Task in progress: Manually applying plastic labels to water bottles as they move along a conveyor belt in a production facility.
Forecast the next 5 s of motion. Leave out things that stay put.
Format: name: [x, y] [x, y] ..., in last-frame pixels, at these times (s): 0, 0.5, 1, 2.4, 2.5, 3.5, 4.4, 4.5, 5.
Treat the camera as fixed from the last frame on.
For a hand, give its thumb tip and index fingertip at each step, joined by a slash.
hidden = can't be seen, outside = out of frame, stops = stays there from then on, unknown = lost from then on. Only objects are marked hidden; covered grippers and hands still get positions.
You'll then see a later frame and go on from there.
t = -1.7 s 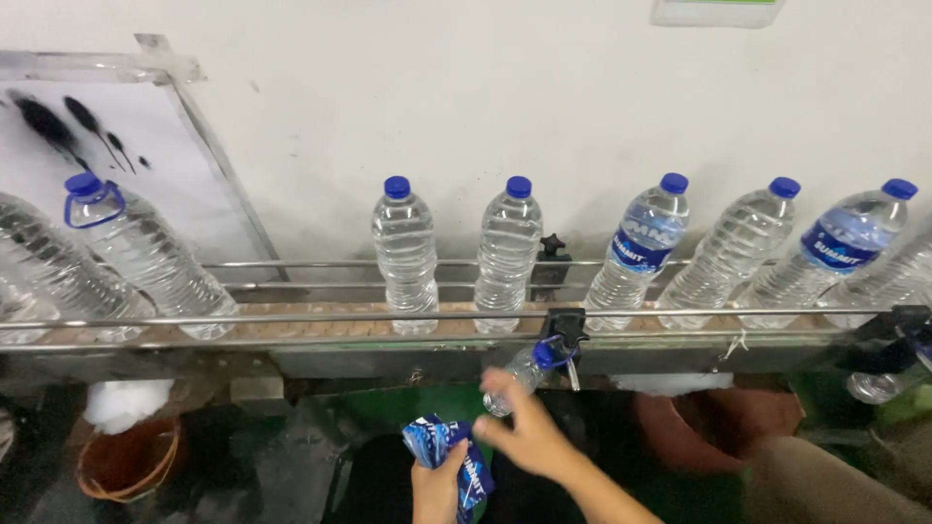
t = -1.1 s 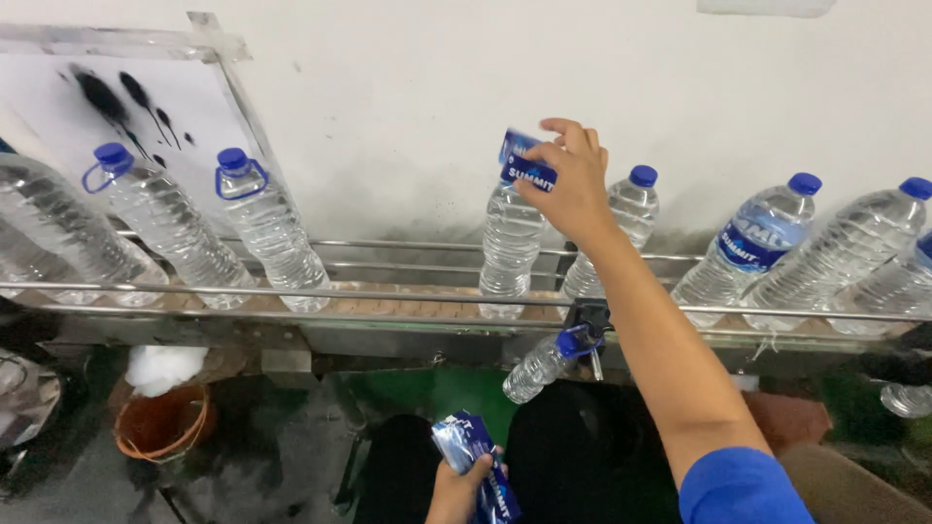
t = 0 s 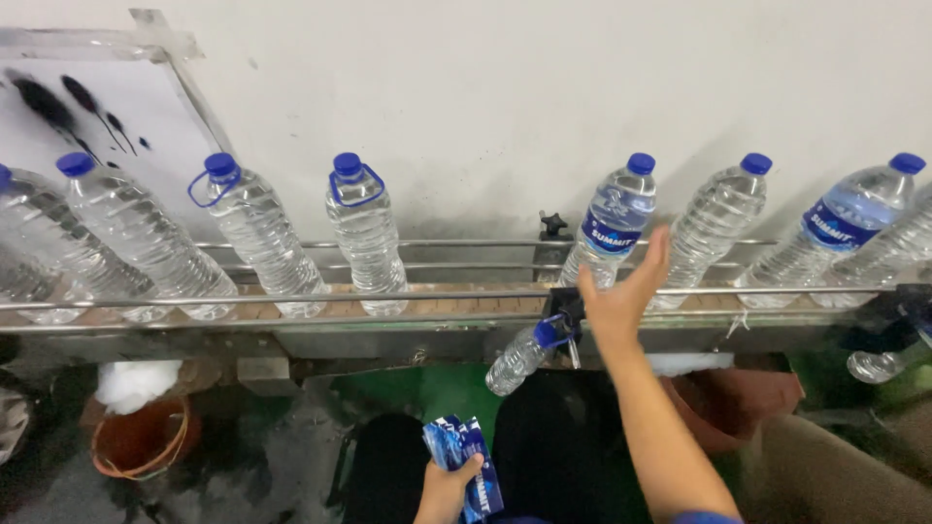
stack of blue plastic labels: [463, 461] [449, 458] [441, 465] [418, 419] [414, 414] [455, 457] [426, 459] [432, 463] [444, 465]
blue Summit label sleeve: hidden hidden [449, 256] [776, 231] stops
blue Summit label sleeve: hidden hidden hidden [441, 399] [436, 393] [491, 216] [608, 222] stops
blue Summit label sleeve: hidden hidden hidden hidden hidden hidden [414, 252] [410, 128] [453, 224]
left hand: [479, 449]/[456, 449] [463, 446]/[461, 442] [450, 446]/[454, 451] [422, 389]/[433, 383] [425, 392]/[433, 387] [466, 437]/[451, 443] [438, 439]/[435, 435] [448, 451]/[447, 437] [453, 452]/[435, 451]
right hand: [584, 266]/[665, 231] [466, 444]/[461, 413] [445, 271]/[448, 261] [439, 404]/[438, 403] [442, 401]/[440, 401] [472, 239]/[534, 165] [419, 284]/[417, 268] [401, 166]/[409, 159] [439, 244]/[494, 186]

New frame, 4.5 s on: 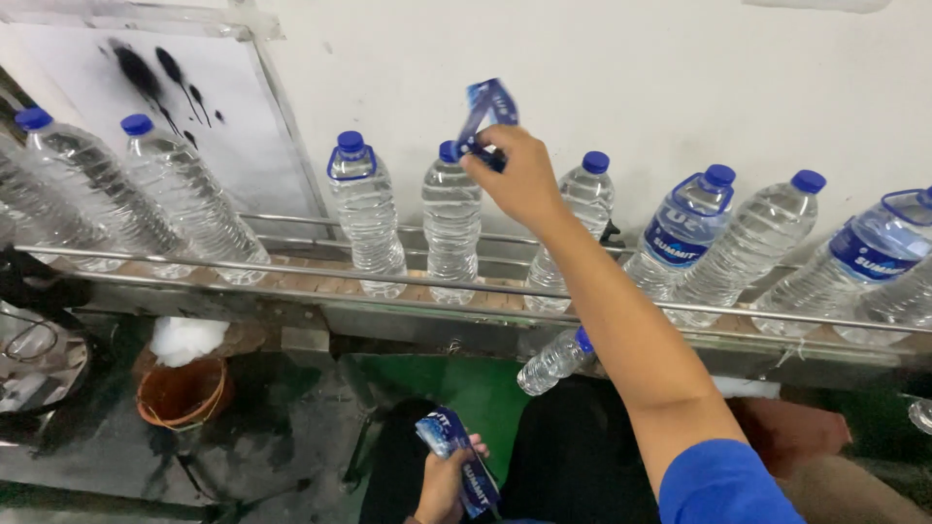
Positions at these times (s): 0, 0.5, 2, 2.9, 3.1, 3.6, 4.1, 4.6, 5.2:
stack of blue plastic labels: [457, 456] [467, 459] [469, 448] [475, 445] [475, 446] [472, 444] [469, 416] [495, 441] [463, 424]
blue Summit label sleeve: [488, 119] [512, 219] [829, 246] [829, 246] [829, 246] [829, 246] [829, 246] hidden hidden
blue Summit label sleeve: hidden hidden [473, 350] [542, 167] [566, 178] [626, 233] [862, 254] stops
blue Summit label sleeve: hidden hidden hidden hidden hidden hidden [511, 394] [550, 174] [888, 272]
left hand: [474, 446]/[474, 433] [477, 448]/[458, 445] [477, 424]/[484, 431] [482, 435]/[471, 429] [481, 436]/[473, 429] [485, 436]/[473, 429] [485, 391]/[487, 398] [513, 430]/[493, 421] [474, 404]/[466, 398]
right hand: [464, 158]/[471, 153] [490, 239]/[550, 187] [469, 389]/[469, 387] [515, 188]/[547, 142] [538, 201]/[585, 141] [594, 251]/[671, 202] [515, 421]/[498, 408] [523, 201]/[550, 145] [524, 335]/[555, 295]

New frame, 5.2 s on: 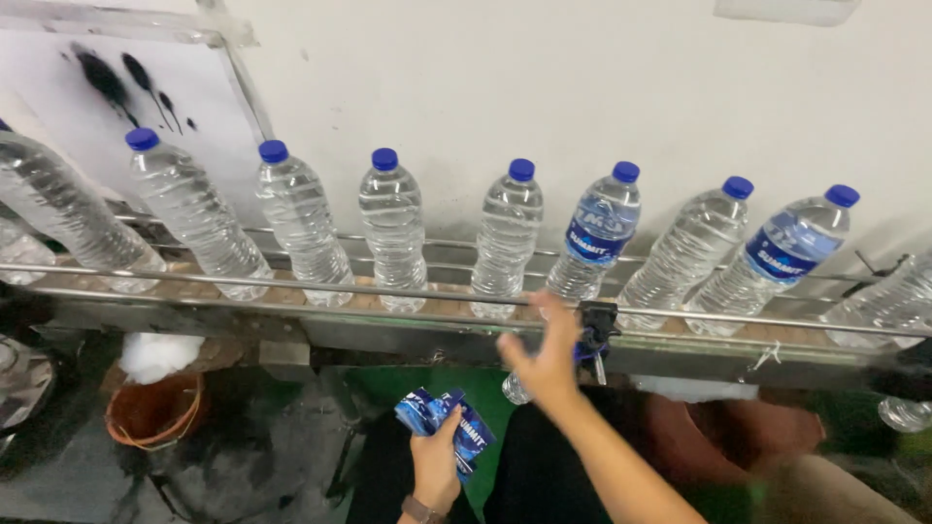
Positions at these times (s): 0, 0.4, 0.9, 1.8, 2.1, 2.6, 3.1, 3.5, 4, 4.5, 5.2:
stack of blue plastic labels: [446, 426] [440, 428] [443, 432] [441, 438] [452, 443] [466, 444] [451, 446] [465, 450] [457, 447] stops
blue Summit label sleeve: hidden [472, 266] [492, 203] [622, 242] [622, 242] [622, 242] [622, 242] [622, 242] [622, 242] hidden hidden
blue Summit label sleeve: hidden hidden hidden [423, 250] [423, 163] [501, 239] [596, 241] stops
blue Summit label sleeve: hidden hidden hidden hidden hidden hidden hidden hidden [467, 405] [431, 186] [544, 223]
left hand: [457, 406]/[448, 401] [448, 402]/[447, 407] [462, 422]/[451, 418] [442, 415]/[448, 413] [465, 431]/[459, 424] [478, 434]/[467, 425] [466, 433]/[465, 431] [485, 440]/[478, 430] [467, 420]/[472, 439] [473, 435]/[463, 423] [471, 434]/[464, 427]
right hand: [505, 336]/[535, 296] [464, 299]/[468, 296] [478, 216]/[532, 157] [424, 272]/[424, 261] [423, 178]/[430, 142] [478, 251]/[550, 194] [478, 441]/[475, 412] [474, 436]/[470, 427] [465, 413]/[462, 414] [423, 204]/[428, 157] [518, 248]/[590, 184]

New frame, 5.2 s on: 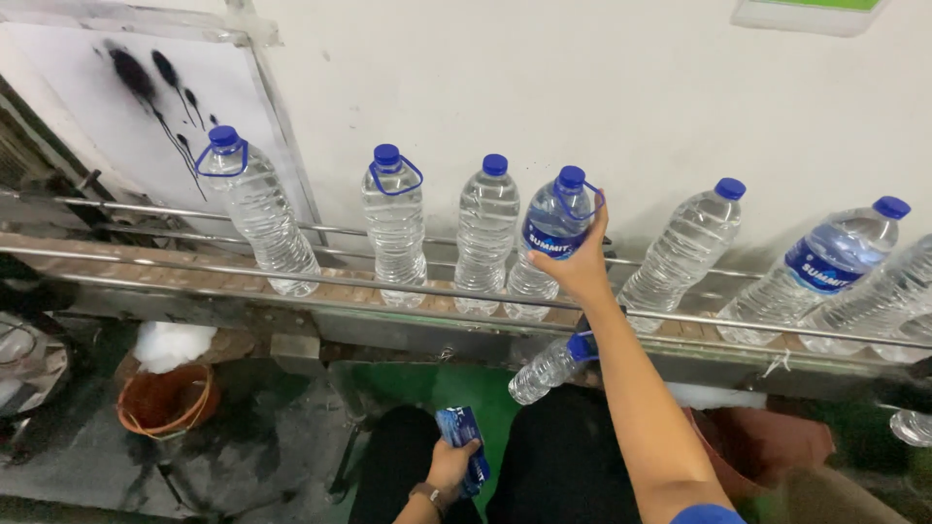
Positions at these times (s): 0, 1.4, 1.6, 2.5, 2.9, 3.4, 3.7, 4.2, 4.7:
blue Summit label sleeve: [556, 227] [731, 251] [731, 251] [731, 251] [731, 251] hidden hidden hidden hidden
blue Summit label sleeve: hidden [559, 206] [600, 211] [867, 288] [867, 288] [867, 288] [867, 288] [867, 288] hidden
left hand: [478, 438]/[471, 431] [475, 435]/[479, 439] [477, 437]/[478, 439] [471, 444]/[476, 443] [479, 458]/[480, 463] [481, 453]/[485, 457] [477, 448]/[478, 449] [473, 442]/[488, 450] [476, 443]/[474, 442]
right hand: [529, 252]/[601, 190] [541, 211]/[557, 158] [595, 208]/[660, 167] [481, 448]/[496, 430] [493, 426]/[489, 424] [481, 422]/[477, 422] [471, 415]/[467, 417] [476, 423]/[472, 427] [476, 428]/[471, 435]

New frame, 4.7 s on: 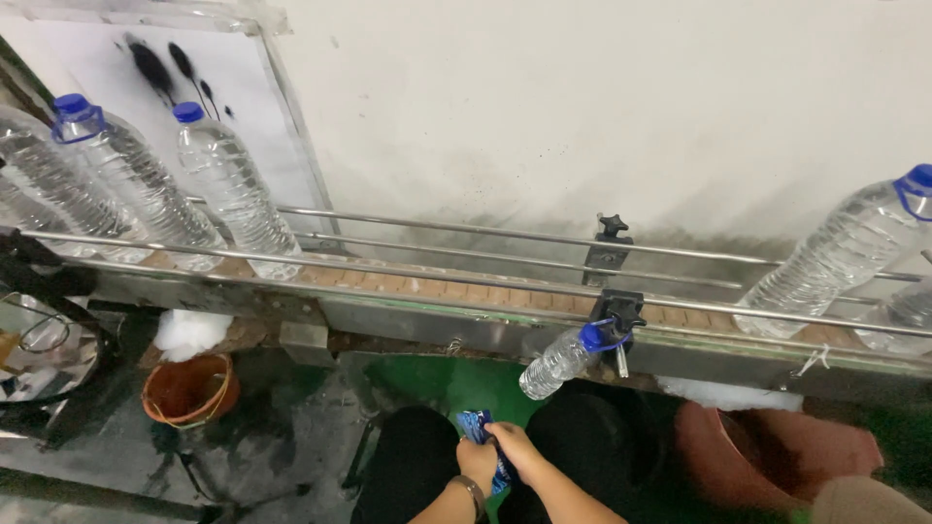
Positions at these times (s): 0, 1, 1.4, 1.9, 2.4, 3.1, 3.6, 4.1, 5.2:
stack of blue plastic labels: [485, 444] [485, 444] [486, 441] [488, 444] [508, 450] [513, 448] [492, 428] [493, 436] [502, 444]
blue Summit label sleeve: hidden hidden hidden [509, 433] [352, 161] [441, 180] [763, 242] stops
blue Summit label sleeve: hidden hidden hidden hidden hidden hidden hidden [448, 319] [564, 172]
left hand: [488, 437]/[487, 437] [496, 430]/[493, 437] [499, 429]/[494, 438] [502, 423]/[504, 435] [519, 441]/[523, 437] [520, 438]/[507, 435] [506, 421]/[503, 422] [502, 410]/[506, 421] [510, 435]/[503, 432]
right hand: [487, 421]/[483, 429] [487, 425]/[482, 433] [492, 421]/[485, 431] [513, 425]/[513, 431] [442, 167]/[450, 162] [474, 202]/[525, 115] [525, 288]/[586, 239] [490, 320]/[491, 320] [577, 178]/[584, 167]

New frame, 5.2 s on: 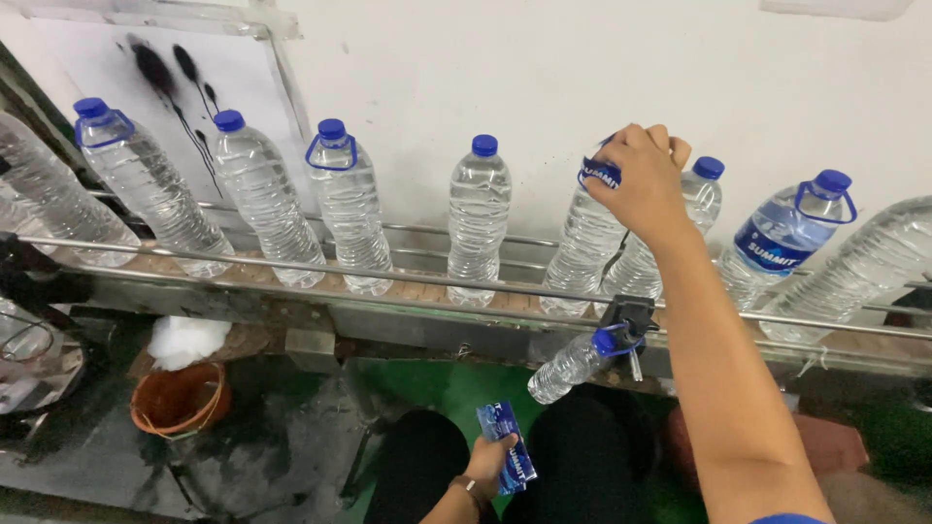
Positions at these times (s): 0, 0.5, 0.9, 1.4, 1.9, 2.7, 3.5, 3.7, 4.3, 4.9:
stack of blue plastic labels: [505, 444] [505, 446] [503, 438] [499, 394] [518, 428] [522, 426] [521, 440] [514, 437] [514, 439] [498, 431]
blue Summit label sleeve: [601, 172] [674, 172] [728, 227] [853, 237] [853, 237] [853, 237] hidden hidden hidden hidden
blue Summit label sleeve: hidden hidden hidden [544, 382] [605, 172] [693, 231] [818, 238] stops
blue Summit label sleeve: hidden hidden hidden hidden hidden hidden [580, 174] [601, 192] [663, 234] [743, 238]
left hand: [514, 434]/[505, 432] [512, 438]/[508, 438] [519, 433]/[511, 429] [514, 372]/[516, 363] [531, 413]/[532, 406] [536, 412]/[528, 403] [529, 428]/[526, 420] [527, 427]/[521, 418] [527, 430]/[521, 424] [508, 407]/[507, 414]
right hand: [587, 180]/[593, 170] [625, 198]/[710, 105] [675, 241]/[786, 212] [537, 383]/[541, 389] [573, 183]/[587, 166] [644, 256]/[746, 216] [562, 189]/[574, 165] [573, 200]/[593, 142] [628, 253]/[718, 211] [523, 312]/[524, 316]

